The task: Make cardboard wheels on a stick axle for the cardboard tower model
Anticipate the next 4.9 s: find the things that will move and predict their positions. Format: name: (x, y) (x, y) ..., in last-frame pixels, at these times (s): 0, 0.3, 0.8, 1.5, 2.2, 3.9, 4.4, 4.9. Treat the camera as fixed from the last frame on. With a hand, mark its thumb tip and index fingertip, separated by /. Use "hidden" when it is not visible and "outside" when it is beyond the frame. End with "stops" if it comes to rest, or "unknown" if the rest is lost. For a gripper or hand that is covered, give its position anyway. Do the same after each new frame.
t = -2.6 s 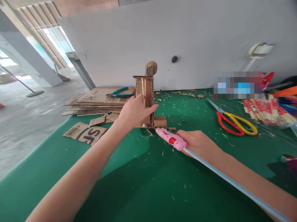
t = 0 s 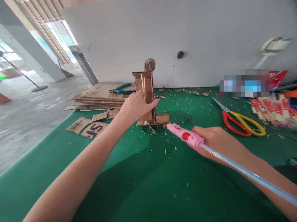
cardboard tower model: (147, 95) (150, 95) (149, 95) (155, 90) (163, 80) (168, 75) stops
pink hot glue gun: (187, 136) (183, 131) (191, 128) (198, 106) (196, 96) (213, 89) stops
left hand: (158, 101)/(149, 100) (161, 101)/(151, 101) (160, 102)/(151, 102) (154, 102)/(152, 96) (160, 92)/(156, 86) (159, 93)/(153, 80) unknown
right hand: (190, 139)/(198, 144) (180, 136)/(190, 143) (189, 135)/(183, 134) (195, 112)/(195, 112) (194, 101)/(196, 102) unknown

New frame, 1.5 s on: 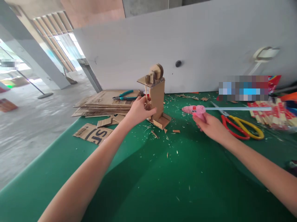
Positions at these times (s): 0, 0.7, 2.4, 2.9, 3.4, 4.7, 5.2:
cardboard tower model: (156, 99) (162, 89) (165, 86) stops
pink hot glue gun: (196, 111) (194, 102) (203, 99) stops
red and yellow scissors: (235, 124) (235, 124) (235, 124) (235, 124) (235, 124) (230, 117) (220, 115)
small cardboard rectangle: (119, 118) (119, 118) (119, 118) (119, 118) hidden (139, 109) (146, 106)
left hand: (155, 108)/(153, 102) (161, 99)/(157, 93) (159, 99)/(154, 87) unknown
right hand: (194, 116)/(193, 117) (192, 106)/(195, 107) unknown

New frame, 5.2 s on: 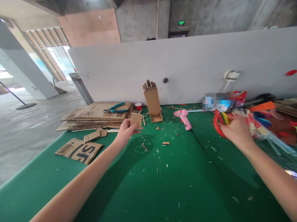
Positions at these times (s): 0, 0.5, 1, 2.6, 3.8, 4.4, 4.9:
red and yellow scissors: (202, 127) (188, 126) (168, 133) (170, 130) (172, 128) stops
small cardboard rectangle: (136, 121) (144, 118) (145, 110) (160, 145) (163, 144) (159, 150) (158, 148)
white marker pen: (112, 131) (112, 131) (112, 131) hidden (180, 112) (174, 138) (178, 142)
left hand: (138, 123)/(134, 122) (150, 120)/(147, 118) (151, 110)/(149, 113) unknown

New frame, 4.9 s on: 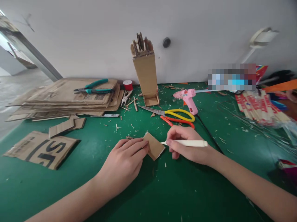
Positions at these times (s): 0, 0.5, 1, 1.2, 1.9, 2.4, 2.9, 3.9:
white marker pen: (186, 143) (181, 141) (181, 142) (182, 142) (181, 143) (184, 153) (182, 152) (181, 150)
left hand: (142, 153)/(150, 150) (142, 149)/(150, 146) (143, 149)/(150, 145) (142, 149)/(150, 145) (148, 156)/(155, 150) (148, 156)/(152, 151) (149, 159)/(152, 150) (150, 158)/(152, 150)
right hand: (165, 142)/(169, 144) (165, 137)/(170, 143) (165, 140)/(171, 145) (165, 141)/(171, 146) (164, 140)/(169, 145) (166, 150)/(171, 156) (164, 146)/(169, 153) (164, 146)/(169, 151)

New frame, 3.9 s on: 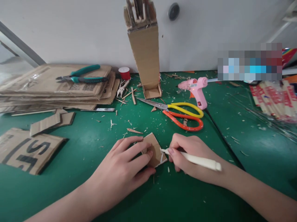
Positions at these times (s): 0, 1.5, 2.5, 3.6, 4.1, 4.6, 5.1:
small cardboard rectangle: (154, 150) (160, 155) (160, 153) (158, 153) (158, 156) stops
white marker pen: (193, 159) (200, 166) (205, 161) (193, 156) (195, 159) (195, 162) (195, 164)
left hand: (151, 166)/(153, 156) (144, 159)/(158, 154) (145, 161)/(157, 155) (148, 166)/(154, 164) (142, 166)/(154, 165) (139, 162)/(154, 158) (139, 161)/(154, 158)
right hand: (170, 151)/(176, 159) (173, 154)/(181, 163) (176, 153)/(184, 162) (169, 149)/(176, 156) (170, 154)/(177, 159) (169, 158)/(178, 163) (168, 158)/(178, 164)

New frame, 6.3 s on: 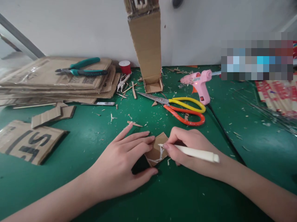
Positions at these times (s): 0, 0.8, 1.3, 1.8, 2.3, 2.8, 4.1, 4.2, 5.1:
small cardboard rectangle: (157, 150) (157, 154) (157, 154) (156, 154) (157, 157) (157, 158) stops
left hand: (153, 168)/(155, 151) (141, 165)/(156, 137) (142, 162)/(153, 128) (142, 162)/(154, 130) (141, 162)/(156, 131) (140, 163)/(156, 131) (156, 177)/(153, 129) (155, 176)/(154, 129) (144, 172)/(155, 131)

